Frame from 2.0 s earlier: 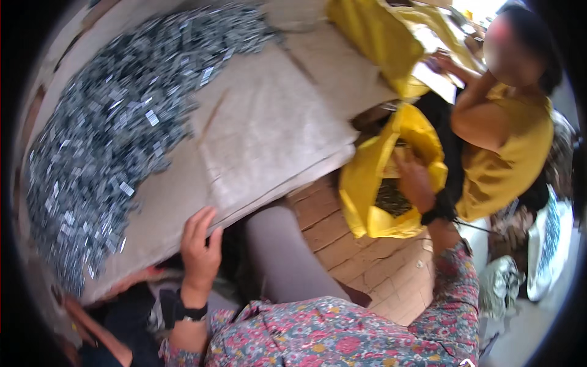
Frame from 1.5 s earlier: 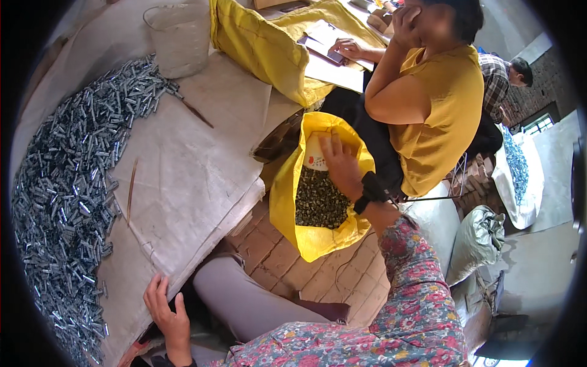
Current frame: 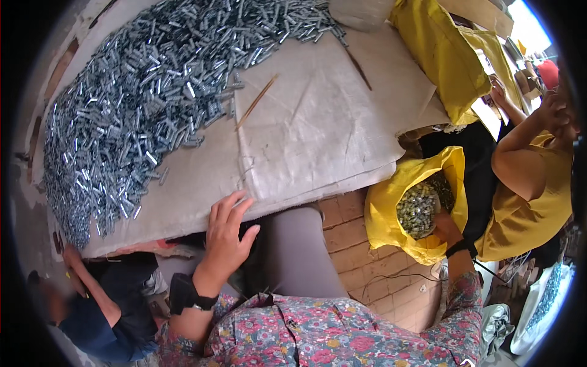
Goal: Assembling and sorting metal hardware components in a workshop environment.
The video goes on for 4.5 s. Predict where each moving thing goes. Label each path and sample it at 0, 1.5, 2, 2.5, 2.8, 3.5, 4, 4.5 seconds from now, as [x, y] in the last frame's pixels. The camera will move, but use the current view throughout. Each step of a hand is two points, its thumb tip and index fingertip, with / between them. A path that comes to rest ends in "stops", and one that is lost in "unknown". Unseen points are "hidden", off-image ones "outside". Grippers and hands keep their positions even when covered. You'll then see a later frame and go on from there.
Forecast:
white bowl with red flower: [419, 210] [288, 129] [200, 85] [348, 110] [458, 216] [419, 186] [403, 213] [387, 219]
left hand: [252, 227]/[250, 200] [216, 126]/[214, 113] [192, 165]/[186, 147] [220, 191]/[218, 161] [209, 170]/[210, 148] [205, 168]/[204, 147] [207, 169]/[204, 151] [204, 171]/[200, 154]
right hand: [426, 217]/[424, 203] [323, 134]/[310, 119] [232, 88]/[211, 61] [378, 126]/[370, 89] [472, 229]/[476, 208] [430, 198]/[433, 176] [419, 217]/[419, 208] [409, 221]/[406, 219]

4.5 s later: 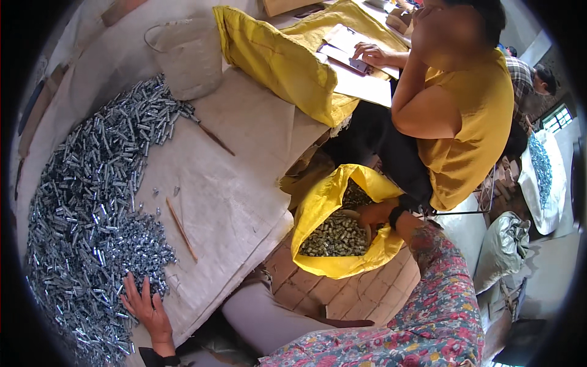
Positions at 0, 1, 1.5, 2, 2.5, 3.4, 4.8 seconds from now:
white bowl with red flower: [339, 235] [378, 214] [319, 205] [128, 197] [93, 207] [354, 183] [341, 226]
left hand: [156, 292]/[145, 278] [161, 285]/[152, 269] [171, 288]/[152, 269] unknown
right hand: [361, 225]/[358, 223] [394, 225]/[380, 206] [330, 218]/[309, 195] [142, 190]/[132, 170] [119, 187]/[87, 169] [360, 181]/[351, 161] [358, 225]/[354, 224]

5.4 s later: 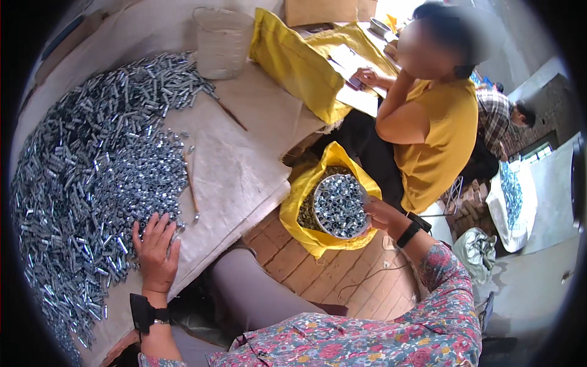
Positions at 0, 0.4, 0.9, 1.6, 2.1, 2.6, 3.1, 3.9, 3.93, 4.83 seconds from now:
white bowl with red flower: [341, 206] [233, 165] [109, 139] [350, 180] [356, 211] [351, 209] [343, 206] hidden hidden hidden
short wooden stick: [191, 183] [191, 183] [191, 183] [191, 183] [191, 183] [191, 183] [191, 183] [196, 174] [195, 171] [221, 164]
left hand: [174, 243]/[172, 226] [182, 242]/[171, 217] [188, 243]/[175, 215] [182, 241]/[176, 218] [209, 225]/[204, 208] [209, 220]/[205, 209] [207, 220]/[207, 211] [186, 210]/[183, 211] [185, 210]/[182, 210] [210, 236]/[213, 224]
right hand: [356, 211]/[347, 212] [258, 169]/[245, 165] [142, 132]/[123, 107] [359, 190]/[348, 181] [367, 215]/[358, 210] [342, 216]/[343, 212] [275, 199]/[268, 181] [204, 189]/[198, 181] [197, 193]/[192, 185] [231, 177]/[225, 158]

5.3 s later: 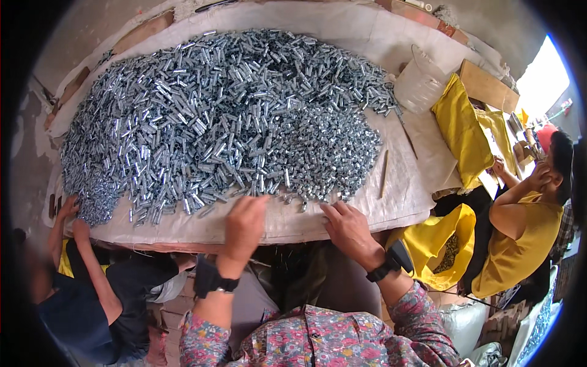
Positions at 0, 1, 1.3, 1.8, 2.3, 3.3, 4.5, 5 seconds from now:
metal anchor sleeve: hidden [240, 198] [271, 231] [282, 251] [282, 252] [278, 258] hidden hidden
small metal cone nut: hidden hidden [301, 227] [290, 250] [288, 251] [282, 260] hidden hidden
left hand: [261, 208]/[267, 200] [246, 204]/[242, 200] [268, 235]/[273, 228] [275, 250]/[278, 244] [274, 252]/[276, 249] [278, 258]/[275, 254] [262, 227]/[257, 217] [258, 225]/[256, 212]
right hand: [326, 223]/[325, 208] [311, 211]/[309, 203] [306, 231]/[302, 225] [294, 251]/[288, 244] [294, 255]/[289, 244] [291, 214]/[292, 205] [279, 226]/[275, 215] [280, 242]/[275, 230]

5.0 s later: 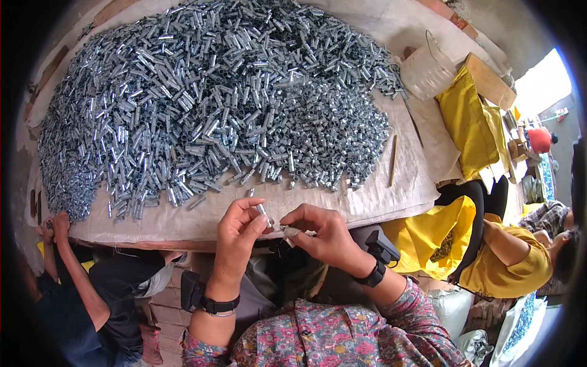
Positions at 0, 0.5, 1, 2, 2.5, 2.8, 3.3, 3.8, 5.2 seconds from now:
metal anchor sleeve: [262, 213] [272, 229] [274, 236] hidden hidden hidden hidden hidden hidden
metal anchor sleeve: hidden hidden hidden [249, 196] [265, 221] [276, 232] [280, 243] hidden hidden
small metal cone nut: hidden hidden hidden hidden [282, 219] [286, 232] hidden hidden hidden
left hand: [265, 217]/[262, 201] [266, 225]/[258, 221] [267, 233]/[269, 229] [250, 203]/[248, 196] [257, 221]/[260, 218] [263, 231]/[269, 227] [267, 238]/[275, 236] [266, 221]/[263, 217] [266, 232]/[269, 228]
right hand: [290, 236]/[284, 222] [288, 241]/[286, 226] [291, 245]/[284, 236] [295, 193]/[292, 184] [291, 223]/[285, 214] [294, 236]/[287, 224] [290, 245]/[285, 237] [286, 189]/[290, 179] [291, 242]/[286, 230]

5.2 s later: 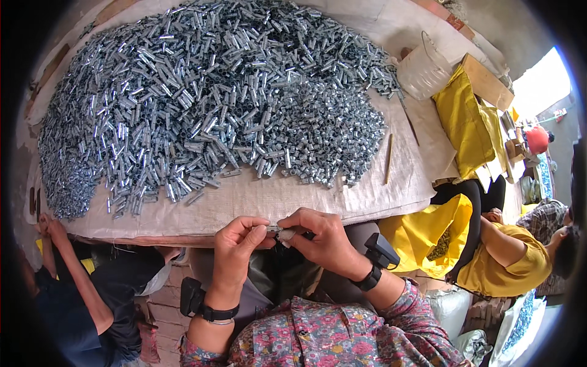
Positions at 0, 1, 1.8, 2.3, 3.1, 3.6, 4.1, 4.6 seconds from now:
metal anchor sleeve: hidden hidden [258, 219] [266, 230] [279, 250] hidden hidden hidden
small metal cone nut: hidden hidden [266, 223] [273, 230] [287, 253] hidden hidden hidden
metal anchor sleeve: hidden hidden hidden hidden hidden [195, 199] [245, 220] [266, 231]
small metal cone nut: hidden hidden hidden hidden hidden hidden [274, 215] [273, 227]
left hand: [263, 227]/[265, 223] [245, 204]/[241, 197] [259, 225]/[260, 206] [256, 226]/[255, 223] [280, 249]/[278, 248] [194, 208]/[189, 203] [242, 229]/[241, 218] [261, 237]/[262, 228]
right hand: [287, 237]/[282, 225] [289, 182]/[290, 174] [277, 231]/[268, 217] [280, 240]/[274, 226] [299, 206]/[297, 196] [305, 194]/[307, 186] [284, 221]/[277, 210] [285, 234]/[277, 224]

